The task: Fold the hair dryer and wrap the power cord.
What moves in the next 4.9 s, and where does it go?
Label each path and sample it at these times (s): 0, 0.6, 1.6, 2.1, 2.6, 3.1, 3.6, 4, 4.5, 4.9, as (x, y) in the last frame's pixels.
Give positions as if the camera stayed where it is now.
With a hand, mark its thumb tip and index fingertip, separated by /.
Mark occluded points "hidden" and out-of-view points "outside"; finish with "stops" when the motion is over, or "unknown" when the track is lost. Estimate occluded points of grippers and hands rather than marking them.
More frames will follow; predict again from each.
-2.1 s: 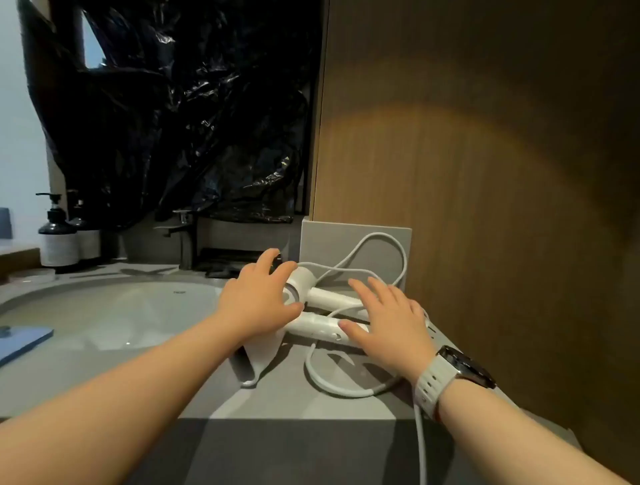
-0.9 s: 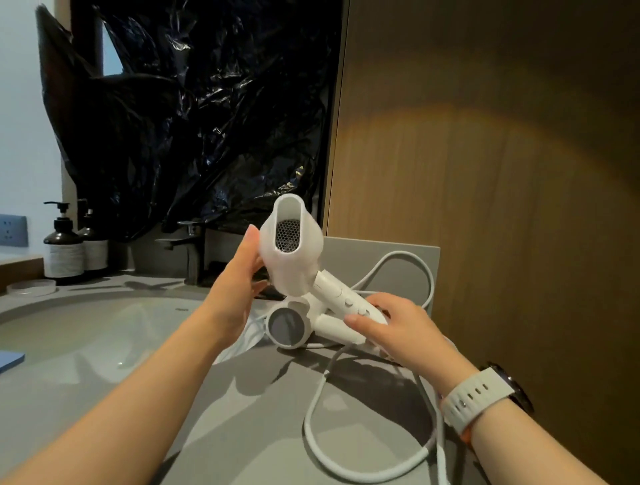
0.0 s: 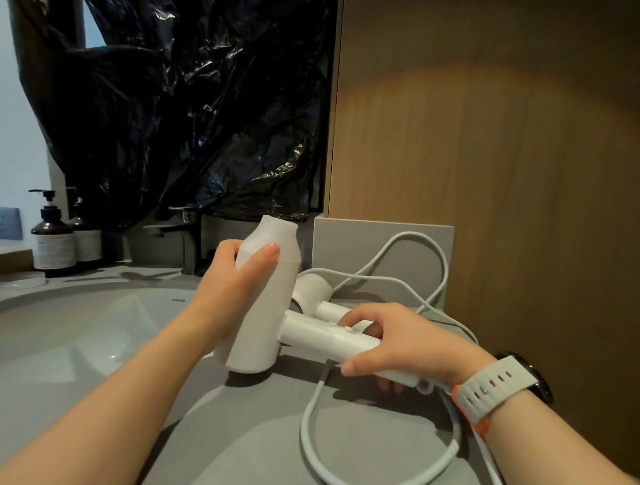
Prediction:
white folding hair dryer with power cord: (270, 305) (260, 271) (276, 238) (278, 246) (286, 265) (284, 272) (285, 274) (297, 306) (295, 304) (303, 332)
left hand: (276, 250)/(266, 246) (273, 257)/(240, 237) (259, 233)/(229, 233) (270, 241)/(240, 237) (263, 249)/(244, 239) (253, 246)/(241, 245) (254, 251)/(243, 245) (276, 273)/(261, 262) (270, 268)/(257, 264) (271, 283)/(259, 281)
right hand: (337, 368)/(330, 328) (360, 334)/(360, 313) (336, 342)/(340, 316) (349, 351)/(344, 326) (358, 368)/(349, 337) (348, 359)/(337, 332) (356, 362)/(345, 341) (361, 360)/(353, 339) (353, 371)/(349, 335) (366, 400)/(366, 359)

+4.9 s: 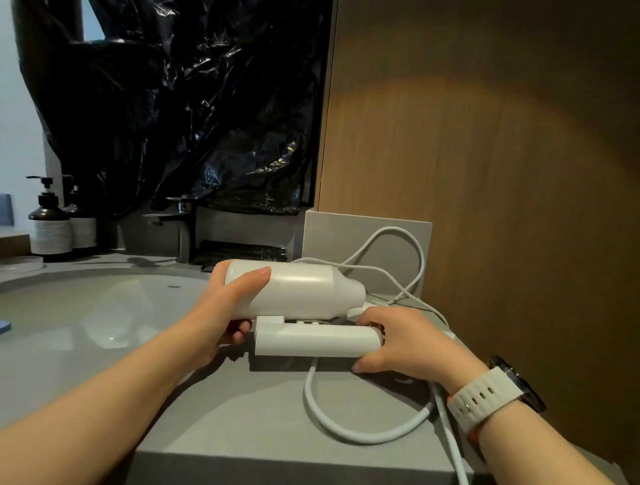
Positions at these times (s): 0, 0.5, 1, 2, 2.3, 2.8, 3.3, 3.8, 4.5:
white folding hair dryer with power cord: (297, 301) (307, 320) (318, 326) (304, 325) stops
left hand: (268, 266)/(256, 265) (282, 283)/(265, 291) (287, 306)/(287, 297) (446, 330)/(433, 331) (471, 319)/(489, 304) (386, 244)/(391, 269) (341, 272)/(355, 273) (355, 243)/(350, 259) (342, 261)/(331, 277)
right hand: (348, 365)/(349, 332) (362, 381)/(367, 348) (398, 388)/(388, 339) (601, 363)/(594, 401) (584, 322)/(578, 341) (512, 281)/(505, 306) (487, 297)/(490, 318) (427, 273)/(442, 301) (406, 262)/(402, 276)

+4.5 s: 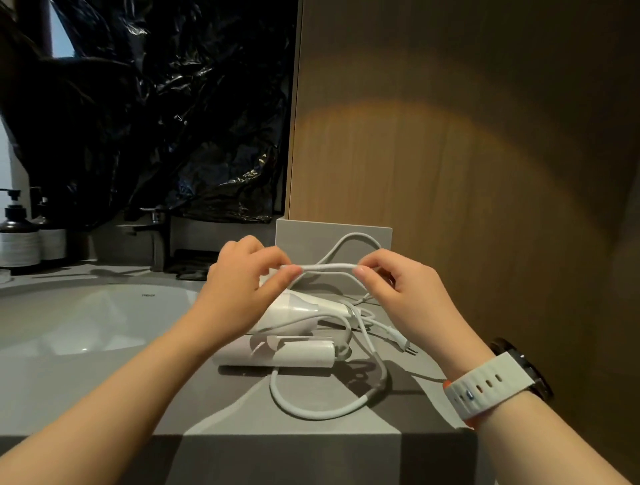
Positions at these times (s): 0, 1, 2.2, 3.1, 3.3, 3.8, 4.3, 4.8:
left hand: (300, 264)/(292, 278) (249, 287)/(251, 297) (285, 259)/(285, 275) (279, 250)/(285, 262) (273, 238)/(267, 280) (281, 296)/(269, 290) (259, 318)/(260, 295) (242, 258)/(237, 256)
right hand: (355, 263)/(354, 275) (370, 296)/(366, 301) (369, 270)/(379, 292) (401, 201)/(387, 209) (376, 272)/(377, 265) (345, 285)/(348, 286) (357, 241)/(349, 251) (403, 241)/(390, 241)

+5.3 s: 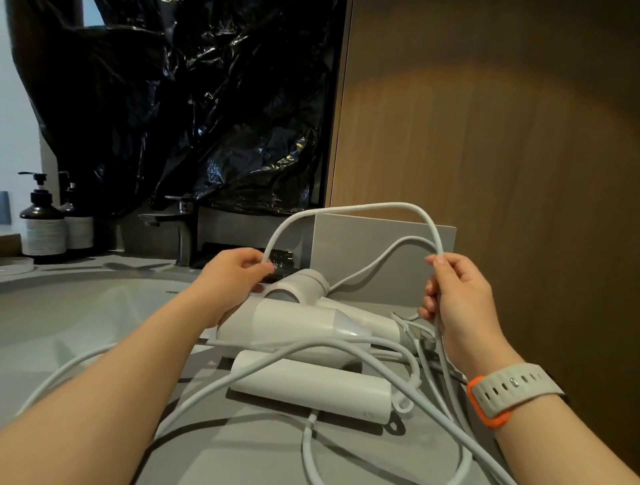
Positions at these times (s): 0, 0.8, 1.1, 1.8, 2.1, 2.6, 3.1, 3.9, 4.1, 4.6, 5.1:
white folding hair dryer with power cord: (295, 335) (295, 335) (295, 335) (295, 335) (289, 336) (323, 206) (385, 247) (315, 237) (299, 232) (288, 254) (284, 259)
left hand: (271, 261)/(275, 270) (348, 66)/(357, 71) (329, 172)/(333, 180) (280, 314)/(275, 305) (263, 342)/(269, 304) (311, 218)/(272, 174) (366, 254)/(341, 245) (341, 226)/(292, 214) (317, 215)/(281, 210) (301, 239)/(300, 248) (309, 251)/(279, 219)
right hand: (435, 258)/(420, 259) (441, 248)/(423, 255) (445, 259)/(427, 269) (351, 315)/(346, 316) (351, 336)/(348, 317) (426, 242)/(418, 233) (421, 241)/(421, 217) (344, 283)/(348, 292) (387, 251)/(377, 261) (446, 230)/(433, 234) (428, 251)/(419, 257)

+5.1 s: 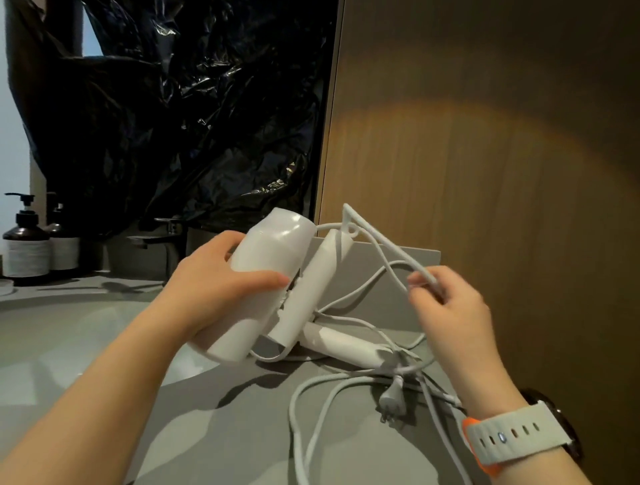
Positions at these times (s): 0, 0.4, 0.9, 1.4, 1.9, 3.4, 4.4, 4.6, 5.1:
white folding hair dryer with power cord: (267, 288) (319, 315) (303, 335) (297, 299) (264, 326) (322, 259) (284, 269) (293, 279) (319, 293)
left hand: (293, 279)/(265, 246) (347, 310)/(305, 266) (335, 291)/(302, 228) (295, 263)/(272, 232) (272, 269)/(283, 269) (290, 239)/(260, 218) (262, 239)/(224, 205) (269, 264)/(245, 214) (300, 322)/(291, 242)
right hand: (410, 278)/(401, 284) (387, 270)/(372, 275) (374, 271)/(357, 273) (383, 272)/(374, 278) (361, 286)/(365, 275) (380, 283)/(382, 306) (343, 246)/(337, 243) (361, 239)/(358, 243) (345, 236)/(348, 240)

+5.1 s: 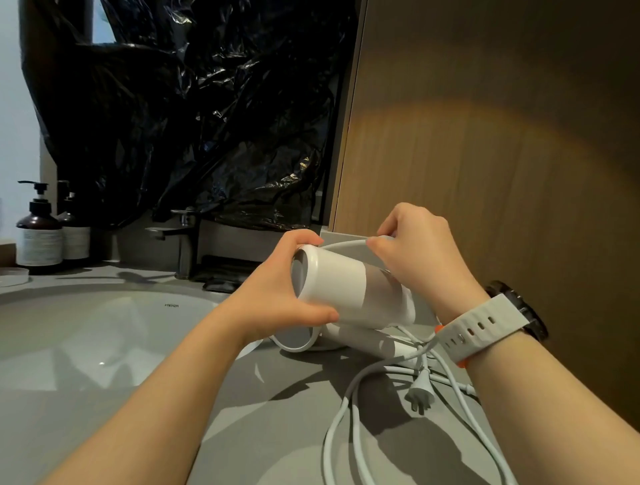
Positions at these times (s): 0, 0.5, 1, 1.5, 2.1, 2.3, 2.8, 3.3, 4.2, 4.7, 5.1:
white folding hair dryer with power cord: (350, 288) (345, 280) (348, 282) (331, 266) (317, 266) (311, 267) (306, 264) (308, 255) (311, 231) (333, 244) (320, 270)
left hand: (337, 315)/(327, 239) (348, 307)/(330, 218) (346, 305)/(347, 230) (318, 273)/(298, 223) (283, 247)/(277, 244) (282, 248)/(268, 245) (286, 248)/(266, 248) (291, 242)/(284, 251) (254, 237)/(286, 255) (268, 221)/(297, 242) (262, 227)/(286, 247)
right hand: (374, 234)/(377, 238) (346, 243)/(346, 237) (356, 277)/(352, 271) (406, 247)/(394, 222) (428, 320)/(425, 328) (421, 290)/(412, 288) (372, 255)/(353, 262) (390, 263)/(378, 282) (340, 302)/(363, 337) (348, 300)/(379, 330) (372, 265)/(380, 273)

